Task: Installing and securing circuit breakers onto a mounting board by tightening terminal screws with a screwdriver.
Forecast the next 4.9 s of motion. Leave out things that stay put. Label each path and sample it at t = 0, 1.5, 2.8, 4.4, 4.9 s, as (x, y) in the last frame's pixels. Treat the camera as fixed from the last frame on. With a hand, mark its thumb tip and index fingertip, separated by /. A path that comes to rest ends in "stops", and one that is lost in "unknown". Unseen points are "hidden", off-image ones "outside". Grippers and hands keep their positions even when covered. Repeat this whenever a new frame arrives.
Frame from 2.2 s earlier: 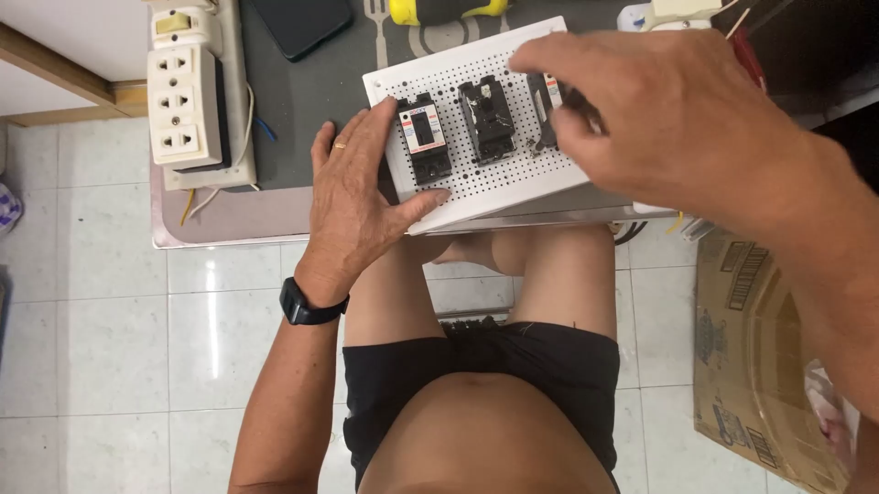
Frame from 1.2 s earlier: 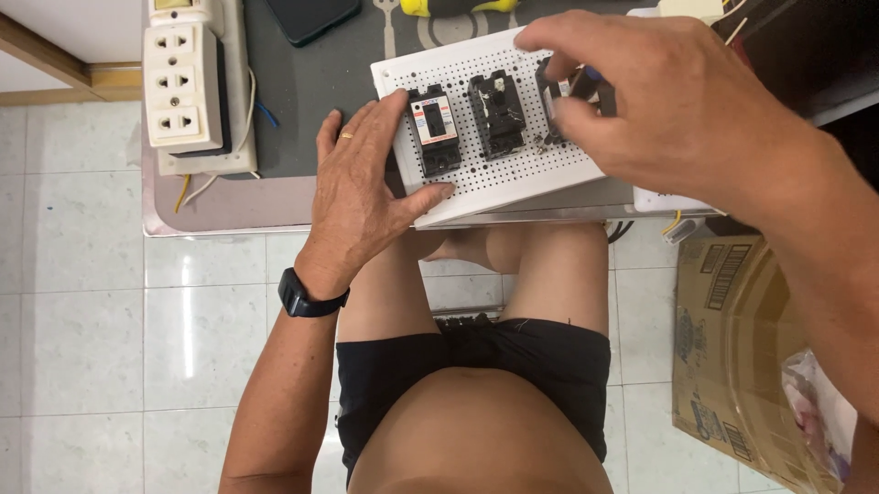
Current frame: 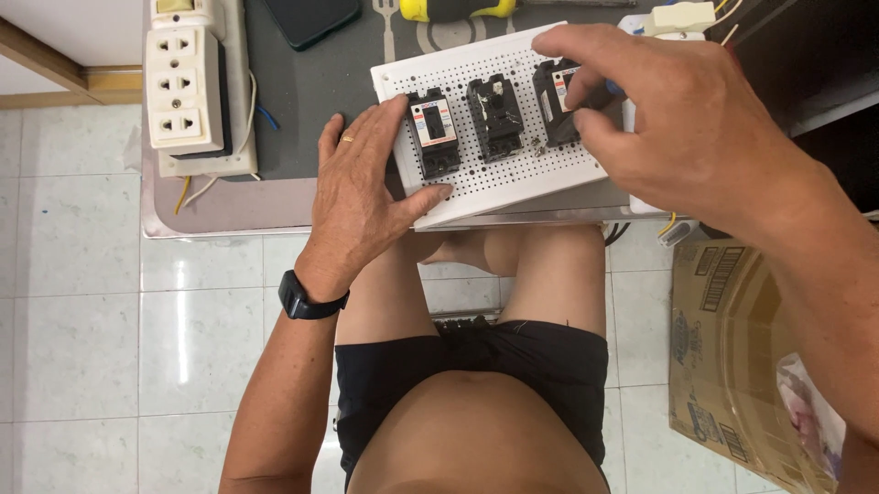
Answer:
blue and black precision screwdriver: (602, 93) (610, 90) (691, 60) (678, 50) (674, 46)
right hand: (593, 109)/(547, 45) (596, 99)/(560, 39) (706, 30)/(701, 39) (629, 60)/(637, 20) unknown

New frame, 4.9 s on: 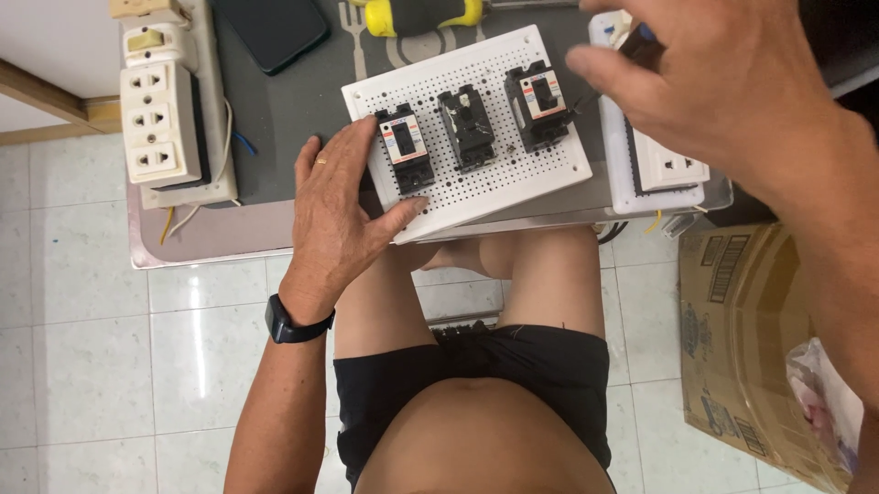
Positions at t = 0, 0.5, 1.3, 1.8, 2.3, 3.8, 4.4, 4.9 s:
blue and black precision screwdriver: (640, 48) (634, 45) (635, 49) (631, 57) (627, 62) (627, 48) (613, 62) (620, 61)
left hand: (425, 202)/(370, 120) (423, 201)/(371, 120) (424, 201)/(370, 118) (423, 199)/(372, 119) (421, 196)/(373, 120) (419, 194)/(370, 120) (420, 193)/(371, 118) (434, 209)/(351, 105)

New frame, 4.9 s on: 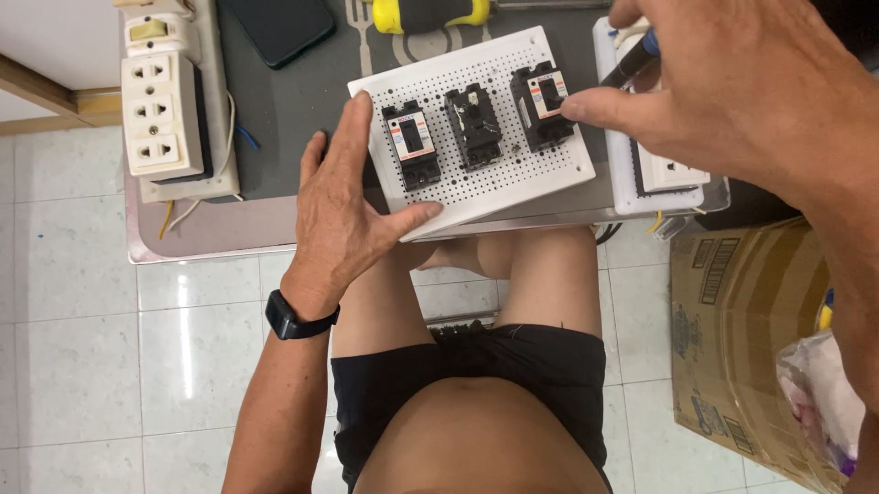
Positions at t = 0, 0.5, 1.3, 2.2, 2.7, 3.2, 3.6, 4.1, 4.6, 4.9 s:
white perforated mounting board with circuit breakers: (471, 132) (473, 131) (471, 130) (459, 149) stops
blue and black precision screwdriver: (629, 65) (627, 61) (628, 66) (590, 129) (605, 129) (600, 122) (601, 135) (595, 135) (588, 131) (587, 137)
left hand: (439, 208)/(360, 102) (451, 249)/(383, 118) (431, 183)/(399, 82) (418, 196)/(364, 104) (423, 205)/(355, 96) (424, 197)/(348, 99) (428, 192)/(364, 103) (422, 192)/(370, 112) (427, 193)/(364, 105) (427, 191)/(366, 104)
right hand: (581, 107)/(625, 22) (620, 73)/(589, 25) (590, 81)/(574, 19) (589, 132)/(533, 95) (581, 136)/(557, 102) (568, 115)/(563, 97) (572, 119)/(561, 108) (585, 142)/(539, 101) (551, 134)/(549, 103) (567, 149)/(531, 97)

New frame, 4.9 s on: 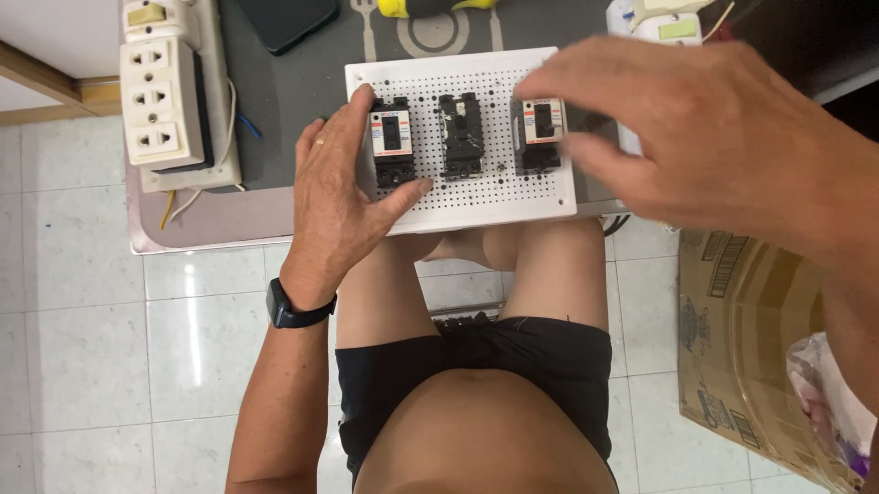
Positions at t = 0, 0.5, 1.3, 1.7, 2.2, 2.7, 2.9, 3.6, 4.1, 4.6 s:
blue and black precision screwdriver: (593, 123) (621, 105) (604, 106) (599, 112) (605, 94) (604, 109) (607, 97) (607, 108) (618, 105) (608, 120)
right hand: (572, 136)/(534, 82) (573, 108)/(567, 83) (585, 116)/(587, 75) (599, 111)/(555, 76) (588, 96)/(548, 56) (589, 111)/(539, 81) (583, 105)/(547, 59) (592, 130)/(581, 71) (567, 139)/(609, 79) (597, 134)/(561, 55)

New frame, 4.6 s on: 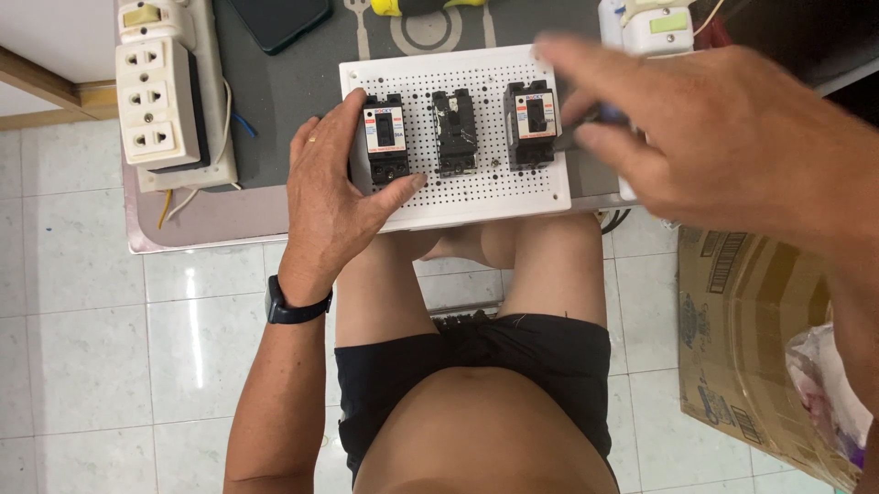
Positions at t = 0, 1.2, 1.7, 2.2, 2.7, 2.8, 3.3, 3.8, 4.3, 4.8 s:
blue and black precision screwdriver: (600, 115) (592, 100) (590, 114) (600, 113) (598, 110) (594, 114) (599, 111) (591, 123) (602, 111) (584, 130)
right hand: (590, 129)/(553, 52) (569, 105)/(547, 77) (576, 126)/(529, 81) (557, 134)/(560, 88) (576, 106)/(548, 83) (568, 113)/(578, 99) (583, 115)/(578, 102) (561, 123)/(548, 110) (567, 109)/(549, 89) (569, 128)/(526, 104)

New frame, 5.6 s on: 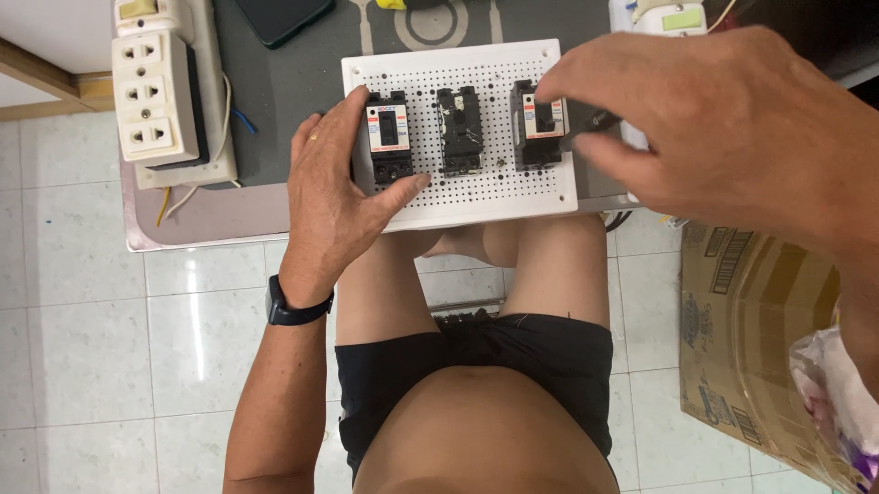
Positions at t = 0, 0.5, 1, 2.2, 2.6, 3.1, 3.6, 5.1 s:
right hand: (584, 124)/(569, 104) (567, 123)/(551, 91) (582, 121)/(548, 63) (595, 112)/(524, 80) (601, 135)/(532, 87) (583, 115)/(547, 79) (597, 133)/(532, 80) (595, 131)/(549, 72)

